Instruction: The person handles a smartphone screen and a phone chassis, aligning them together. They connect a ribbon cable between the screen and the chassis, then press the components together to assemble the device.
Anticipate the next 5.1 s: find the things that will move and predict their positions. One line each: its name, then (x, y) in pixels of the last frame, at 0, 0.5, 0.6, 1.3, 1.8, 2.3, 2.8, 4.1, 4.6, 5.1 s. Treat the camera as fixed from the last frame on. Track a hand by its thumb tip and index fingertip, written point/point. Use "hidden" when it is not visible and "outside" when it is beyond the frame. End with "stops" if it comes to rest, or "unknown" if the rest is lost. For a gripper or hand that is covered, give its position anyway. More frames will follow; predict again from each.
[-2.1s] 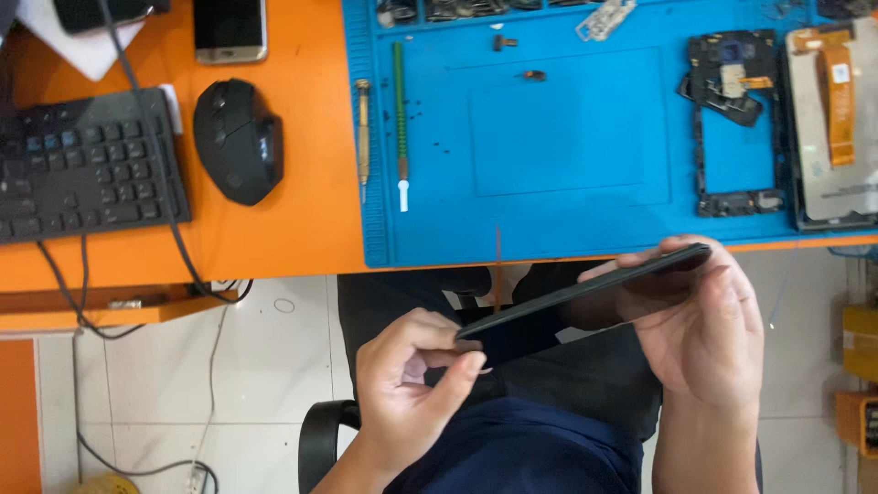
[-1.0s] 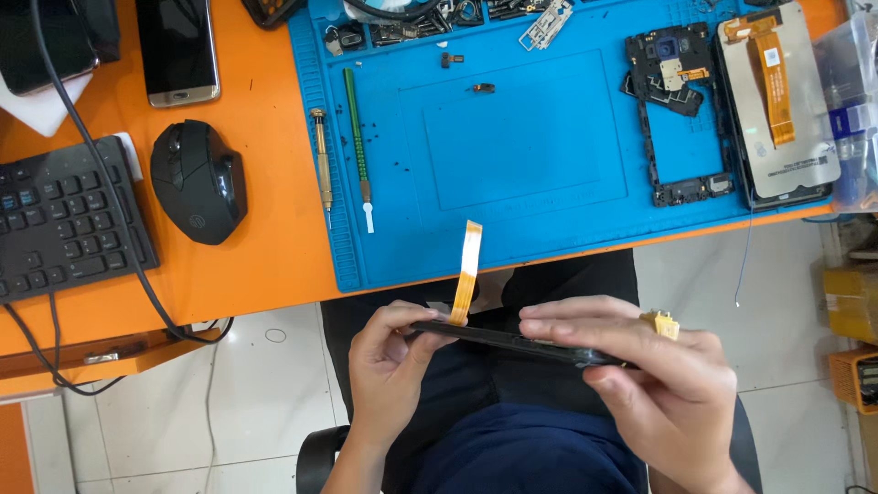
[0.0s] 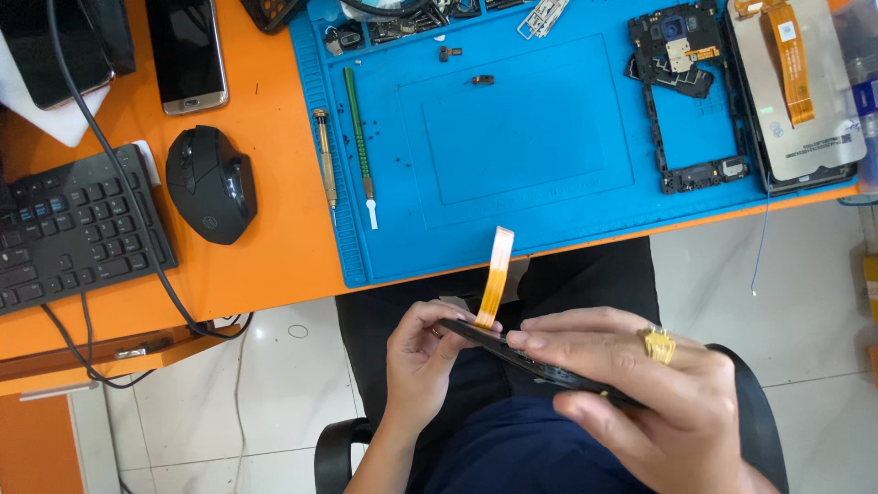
black smartphone screen with orange ribbon cable: (528, 368) (538, 363) (525, 345) (493, 336) (490, 343) (533, 322) (469, 327) hidden hidden (317, 425)
black phone chassis with metal plate: (532, 362) (547, 363) (546, 339) (507, 336) (514, 336) (560, 306) (566, 307) (648, 257) (647, 260) (647, 275)
left hand: (464, 340)/(466, 326) (509, 350)/(509, 313) (502, 350)/(483, 302) (499, 398)/(490, 321) (495, 402)/(475, 301) (529, 415)/(512, 324) (478, 418)/(465, 328) unknown
right hand: (554, 416)/(528, 349) (546, 447)/(517, 298) (543, 427)/(513, 279) (516, 423)/(500, 287) (495, 391)/(494, 291) (548, 348)/(528, 240) (606, 334)/(556, 220) (724, 261)/(688, 145) (715, 268)/(645, 153) (699, 236)/(646, 164)

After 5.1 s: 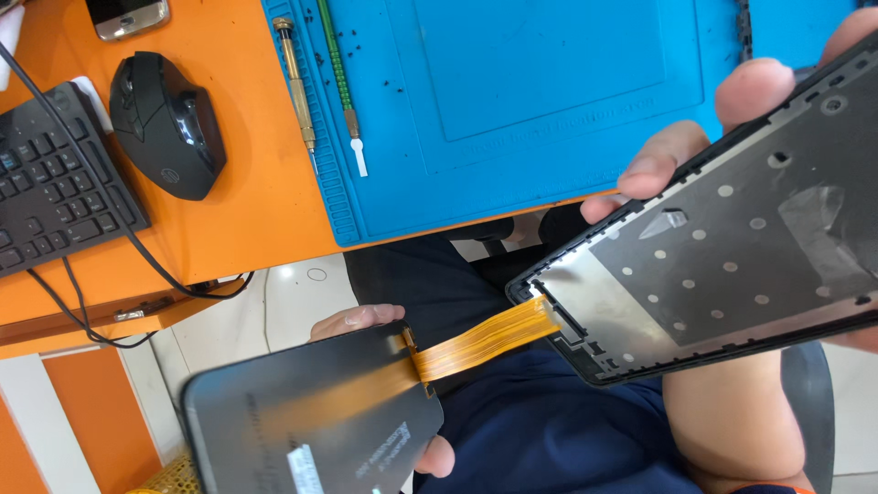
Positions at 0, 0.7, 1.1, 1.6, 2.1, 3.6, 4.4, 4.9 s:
black smartphone screen with orange ribbon cable: (316, 419) (408, 416) (406, 407) (375, 399) (456, 373) (551, 297) (514, 334) (536, 335)
black phone chassis with metal plate: (720, 247) (711, 232) (702, 246) (697, 257) (601, 327) (618, 287) (540, 343) (584, 349)
left hand: outside/(347, 462) (467, 447)/(394, 374) (461, 431)/(364, 364) (465, 429)/(392, 298) (500, 427)/(401, 315) (541, 390)/(477, 288) (517, 393)/(494, 309) (527, 399)/(497, 315)
right hand: (811, 198)/(736, 90) (816, 167)/(763, 65) (829, 427)/(770, 88) (804, 434)/(733, 104) outside/(621, 195) (605, 440)/(593, 179) (522, 466)/(529, 244) (575, 484)/(565, 249)

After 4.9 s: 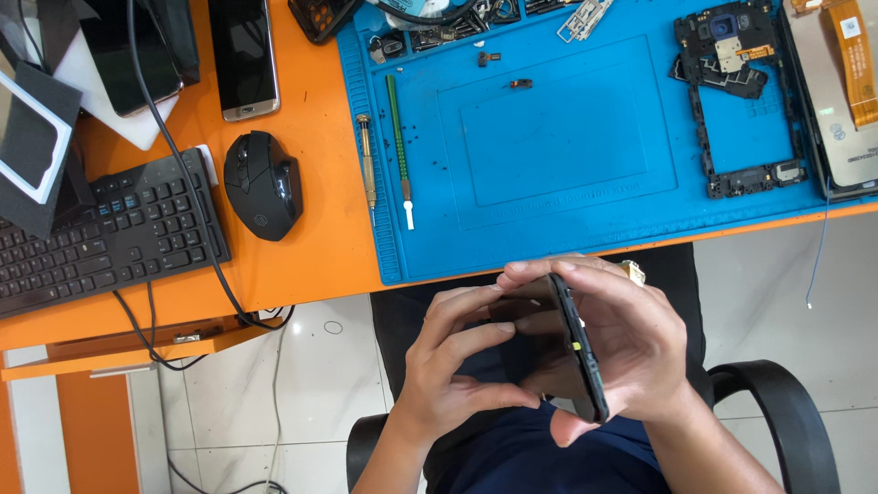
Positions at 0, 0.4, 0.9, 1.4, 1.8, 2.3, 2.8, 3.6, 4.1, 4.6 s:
black smartphone screen with orange ribbon cable: (542, 346) (563, 346) (562, 335) (592, 290) (594, 308) (587, 313) (594, 317) (591, 318) (587, 320) (579, 327)
black phone chassis with metal plate: (576, 346) (594, 343) (591, 331) (599, 295) (599, 310) (590, 314) (597, 319) (592, 321) (588, 323) (581, 331)
left hand: (534, 410)/(511, 335) (535, 414)/(510, 339) (542, 412)/(512, 340) (576, 438)/(538, 310) (559, 405)/(566, 411) (564, 409)/(578, 406) (563, 415)/(571, 406) (562, 425)/(585, 434) (564, 420)/(590, 435) (593, 445)/(605, 430)
right hand: (570, 454)/(561, 273) (593, 454)/(588, 276) (597, 440)/(585, 262) (658, 290)/(638, 191) (690, 237)/(612, 190) (684, 240)/(598, 198) (673, 240)/(582, 201) (696, 255)/(609, 198) (688, 252)/(604, 201) (663, 252)/(572, 211)

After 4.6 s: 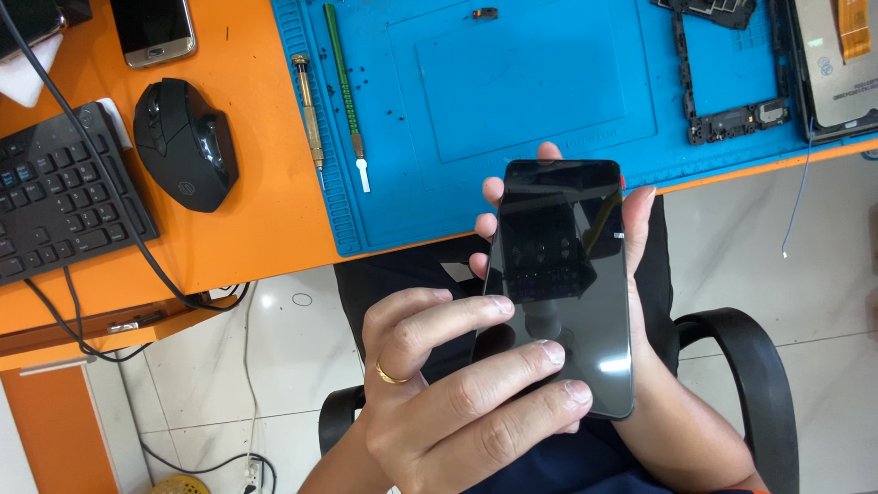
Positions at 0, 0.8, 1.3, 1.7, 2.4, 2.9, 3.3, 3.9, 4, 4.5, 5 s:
black smartphone screen with orange ribbon cable: (558, 285) (545, 265) (508, 288) (468, 273) (495, 191) (496, 219) (480, 174) (502, 155) (514, 147) (539, 136) (406, 122)
black phone chassis with metal plate: (558, 288) (555, 267) (525, 294) (496, 278) (502, 177) (522, 216) (590, 117) (656, 107) (668, 117) (661, 89) (557, 147)
left hand: (578, 417)/(591, 399) (535, 374)/(523, 286) (526, 372)/(531, 291) (533, 331)/(516, 240) (537, 244)/(482, 127) (532, 259)/(480, 133) (518, 251)/(444, 92) (508, 250)/(462, 89) (518, 251)/(464, 93) (526, 256)/(467, 87) (485, 254)/(370, 76)
right hand: (647, 197)/(548, 156) (518, 378)/(536, 208) (499, 387)/(496, 253) (483, 360)/(449, 241) (515, 282)/(451, 143) (551, 311)/(493, 197) (620, 273)/(662, 4) (705, 283)/outside (734, 257)/outside (636, 302)/outside (590, 276)/(575, 80)

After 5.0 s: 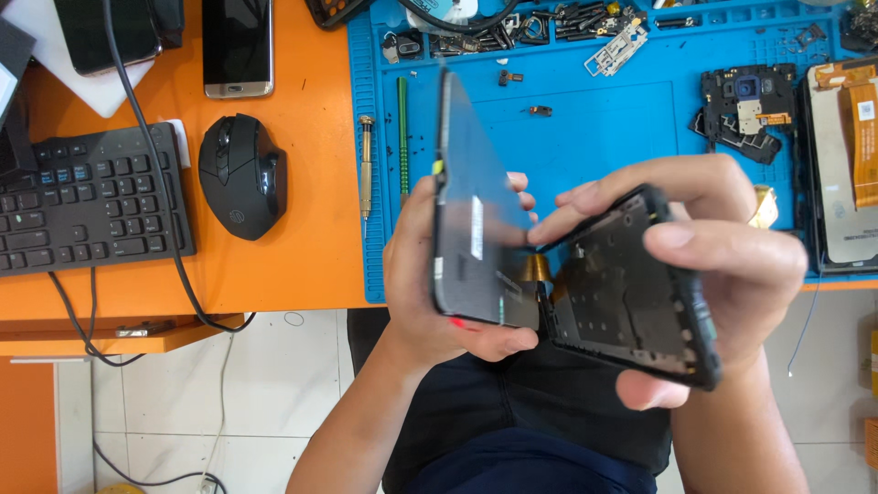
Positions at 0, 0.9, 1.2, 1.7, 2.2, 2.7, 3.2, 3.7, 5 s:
black smartphone screen with orange ribbon cable: (480, 226) (562, 287) (545, 276) (560, 278) (614, 279) (611, 262) (609, 250) (620, 249) (738, 266)
black phone chassis with metal plate: (624, 288) (708, 253) (724, 248) (725, 251) (728, 256) (734, 255) (726, 250) (727, 243) (738, 263)
left hand: (532, 356)/(455, 182) (544, 387)/(525, 245) (529, 365)/(506, 232) (535, 373)/(510, 231) (563, 379)/(530, 227) (556, 369)/(523, 213) (554, 362)/(518, 198) (564, 363)/(528, 196) (623, 346)/(609, 333)
right hand: (639, 406)/(653, 244) (755, 407)/(751, 150) (817, 406)/(718, 138) (827, 214)/(690, 154) (774, 176)/(641, 156) (778, 166)/(644, 159) (740, 199)/(633, 171) (650, 395)/(755, 154) outside/(868, 96)

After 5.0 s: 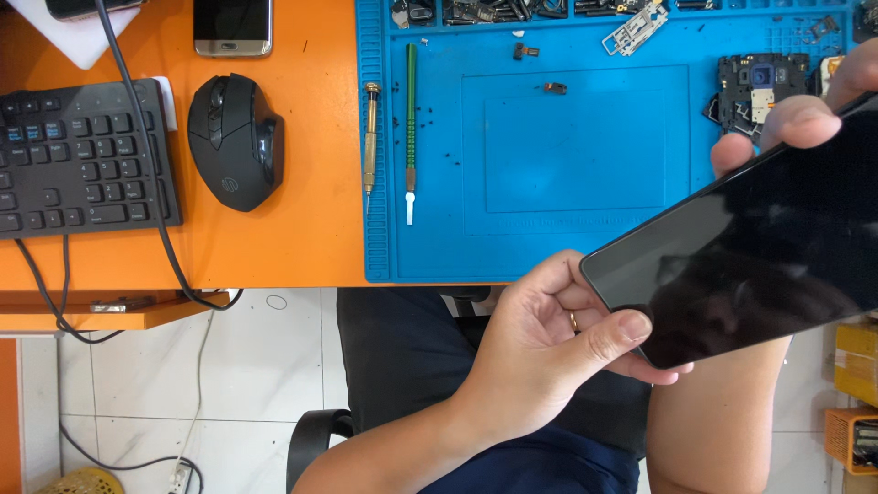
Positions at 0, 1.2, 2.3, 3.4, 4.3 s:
black smartphone screen with orange ribbon cable: (755, 254) (691, 317) (545, 366) (537, 353) (552, 358)
black phone chassis with metal plate: (755, 251) (711, 319) (550, 362) (540, 347) (566, 348)
left hand: (640, 330)/(623, 318) (556, 340)/(562, 310) (485, 355)/(480, 346) (494, 366)/(490, 354) (482, 368)/(481, 352)
right hand: outside outside (631, 390)/(591, 347) (607, 375)/(588, 329) (580, 410)/(595, 303)

